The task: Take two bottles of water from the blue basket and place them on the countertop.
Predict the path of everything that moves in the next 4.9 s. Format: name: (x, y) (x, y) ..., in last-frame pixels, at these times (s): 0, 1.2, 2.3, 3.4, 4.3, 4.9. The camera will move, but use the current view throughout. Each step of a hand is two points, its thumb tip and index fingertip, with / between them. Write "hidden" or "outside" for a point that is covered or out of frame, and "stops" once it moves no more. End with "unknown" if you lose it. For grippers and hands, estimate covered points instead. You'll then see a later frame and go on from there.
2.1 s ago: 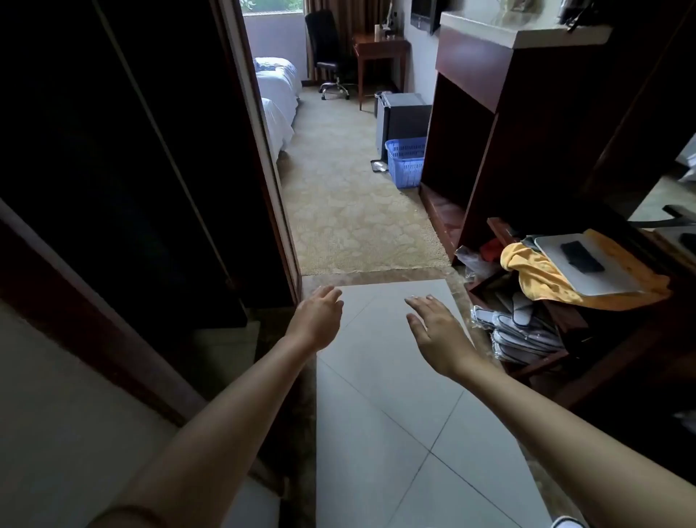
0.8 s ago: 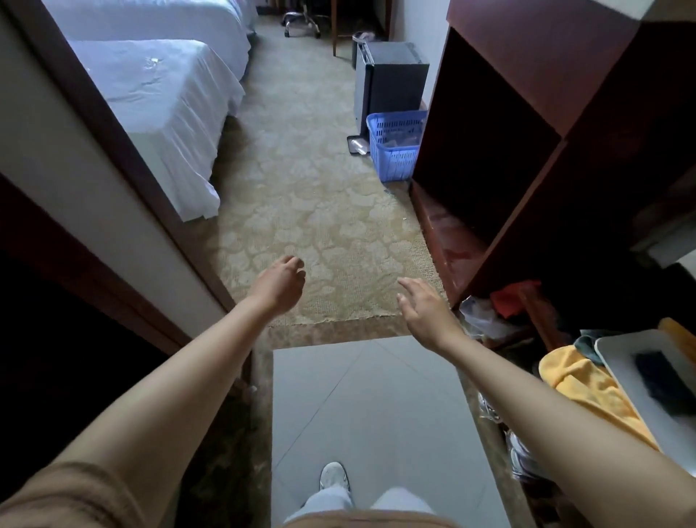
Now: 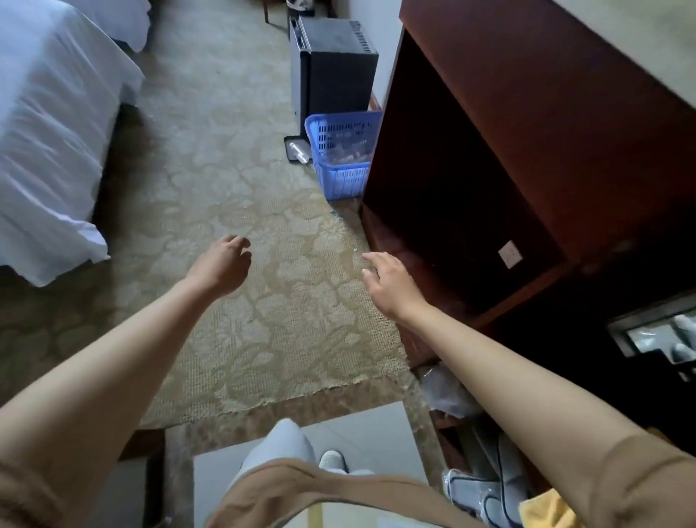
left hand: (247, 250)/(247, 241) (266, 35)/(270, 37) (329, 12)/(333, 19) (336, 93)/(338, 99) (333, 171)/(335, 173) (341, 178)/(338, 181)
right hand: (366, 270)/(363, 256) (327, 73)/(333, 73) (354, 59)/(362, 66) (346, 116)/(353, 123) (341, 178)/(344, 184) (337, 181)/(342, 185)

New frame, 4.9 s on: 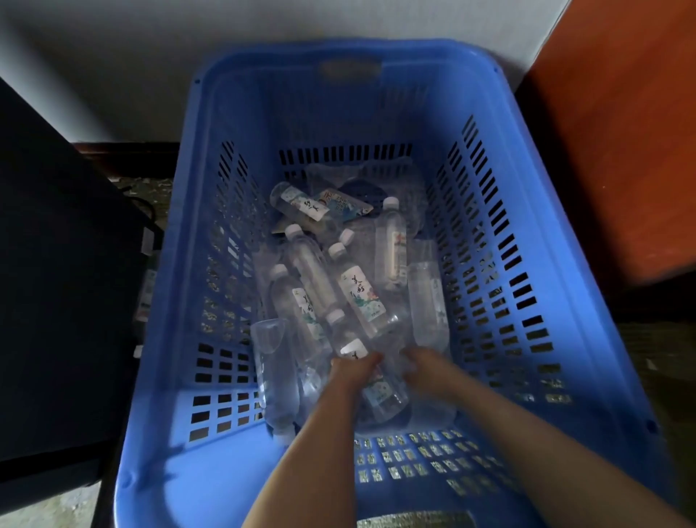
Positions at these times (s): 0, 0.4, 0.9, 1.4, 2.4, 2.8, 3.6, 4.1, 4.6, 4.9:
clear water bottle with white cap: (364, 365) (358, 362) (354, 360) (357, 360) (301, 237) hidden hidden hidden hidden hidden
clear water bottle with white cap: (362, 292) (362, 292) (362, 292) (357, 289) (423, 245) hidden hidden hidden hidden hidden
left hand: (384, 350)/(361, 360) (378, 344)/(368, 355) (377, 340)/(355, 351) (378, 350)/(348, 354) (397, 223)/(324, 226) unknown
right hand: (403, 371)/(399, 353) (403, 342)/(437, 319) (360, 299)/(378, 274) (366, 310)/(375, 273) (347, 239)/(427, 197) unknown

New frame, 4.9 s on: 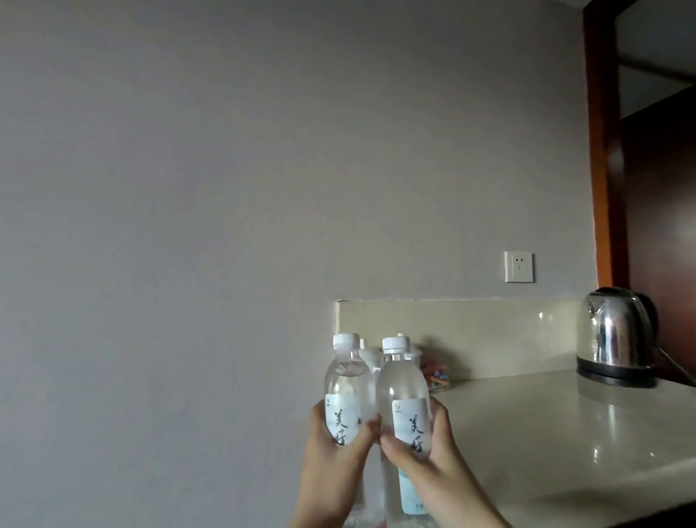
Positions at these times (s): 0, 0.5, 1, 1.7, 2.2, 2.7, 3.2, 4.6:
clear water bottle with white cap: (351, 425) (433, 399) (463, 367) (472, 355) (470, 349) (462, 347) (460, 346) hidden
clear water bottle with white cap: (405, 430) (478, 404) (498, 370) (501, 354) (497, 351) (484, 347) (480, 346) hidden
left hand: (384, 425)/(355, 403) (456, 392)/(432, 375) (481, 368)/(457, 352) (485, 365)/(460, 352) (485, 360)/(459, 348) (478, 356)/(446, 344) (476, 356)/(444, 343) outside
right hand: (375, 444)/(400, 389) (456, 404)/(472, 369) (483, 378)/(496, 352) (491, 374)/(497, 347) (491, 380)/(494, 354) (480, 375)/(483, 362) (476, 373)/(482, 349) outside

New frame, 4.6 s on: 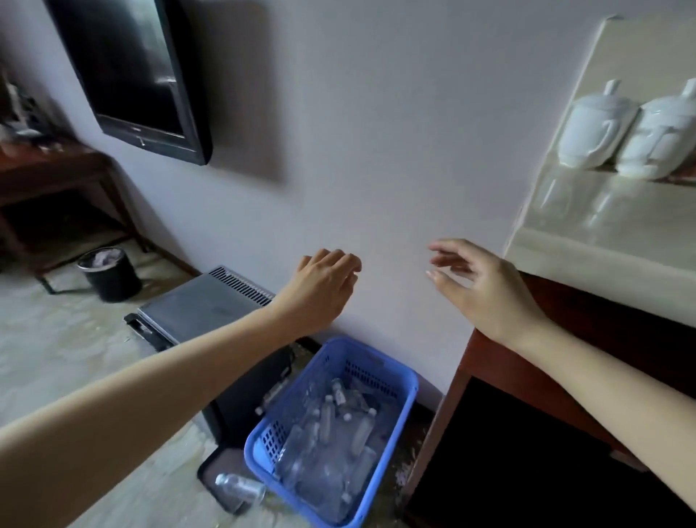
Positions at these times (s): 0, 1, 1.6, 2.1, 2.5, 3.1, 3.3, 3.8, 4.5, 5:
clear water bottle with white cap: (312, 433) (312, 433) (312, 433) (312, 433) (312, 433) (315, 430) (315, 432) (320, 437) (323, 443) (324, 445)
clear water bottle with white cap: (360, 474) (360, 474) (360, 474) (360, 474) (360, 474) (363, 474) (363, 473) (360, 467) (339, 463) (341, 456)
left hand: (354, 271)/(352, 270) (291, 287)/(292, 291) (293, 325)/(297, 326) (310, 397)/(316, 395) (300, 431)/(306, 431) (324, 442)/(308, 421) (322, 442)/(308, 423) (324, 443)/(319, 440) (322, 451)/(325, 444) (325, 454)/(327, 447)
right hand: (429, 274)/(421, 247) (345, 318)/(352, 308) (342, 367)/(355, 363) (346, 435)/(356, 431) (346, 466)/(356, 465) (343, 484)/(369, 487) (341, 480)/(365, 485) (347, 464)/(364, 469) (333, 464)/(344, 454) (333, 443)/(343, 444)

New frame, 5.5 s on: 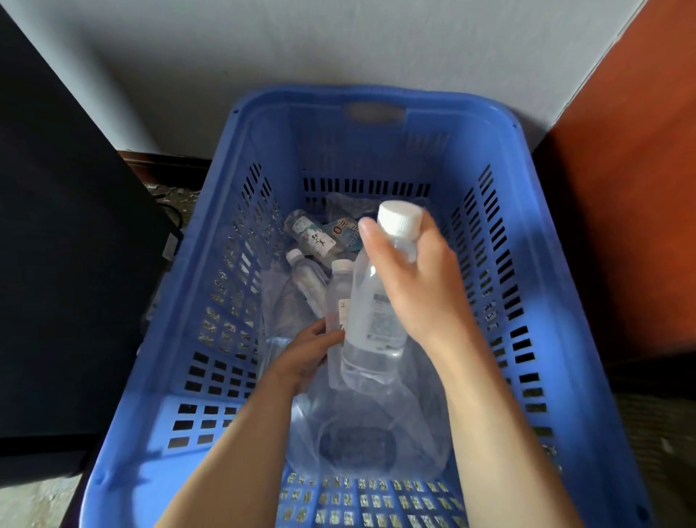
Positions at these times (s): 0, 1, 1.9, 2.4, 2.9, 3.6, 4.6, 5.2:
clear water bottle with white cap: (341, 318) (344, 276) hidden hidden hidden hidden hidden hidden
clear water bottle with white cap: (381, 303) (371, 366) hidden hidden hidden hidden hidden hidden
left hand: (352, 333)/(354, 322) (360, 302)/(362, 275) unknown
right hand: (361, 224)/(376, 233) (380, 225)/(377, 257) unknown

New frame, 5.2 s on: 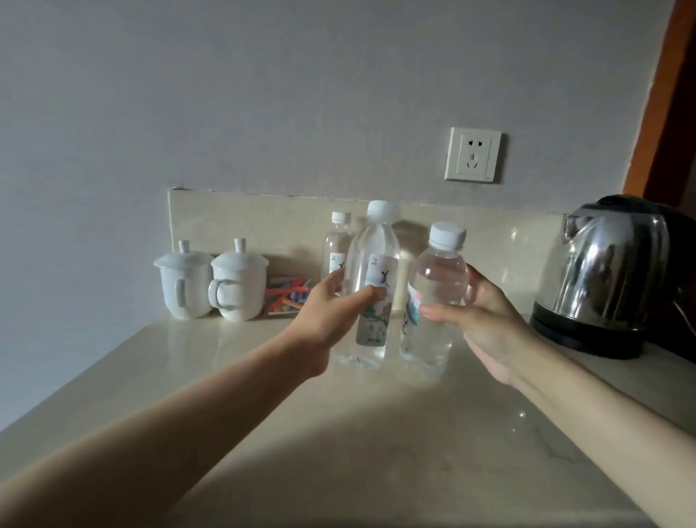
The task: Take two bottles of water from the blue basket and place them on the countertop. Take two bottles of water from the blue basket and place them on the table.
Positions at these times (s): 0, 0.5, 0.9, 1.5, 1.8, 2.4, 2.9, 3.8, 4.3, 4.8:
clear water bottle with white cap: (370, 285) (343, 282) (334, 285) (323, 280) (320, 278) (322, 282) (288, 276) hidden outside outside
clear water bottle with white cap: (435, 302) (423, 295) (421, 285) (413, 274) (411, 272) (406, 271) (404, 270) (404, 270) hidden hidden
left hand: (389, 291)/(377, 276) (349, 288)/(349, 273) (343, 291)/(346, 275) (337, 288)/(336, 274) (330, 287)/(334, 274) (330, 287)/(327, 270) (303, 280)/(299, 263) unknown
right hand: (418, 313)/(420, 268) (395, 305)/(426, 266) (413, 309)/(418, 270) (396, 300)/(422, 275) (398, 300)/(412, 276) (393, 303)/(409, 278) (378, 294)/(390, 310) unknown

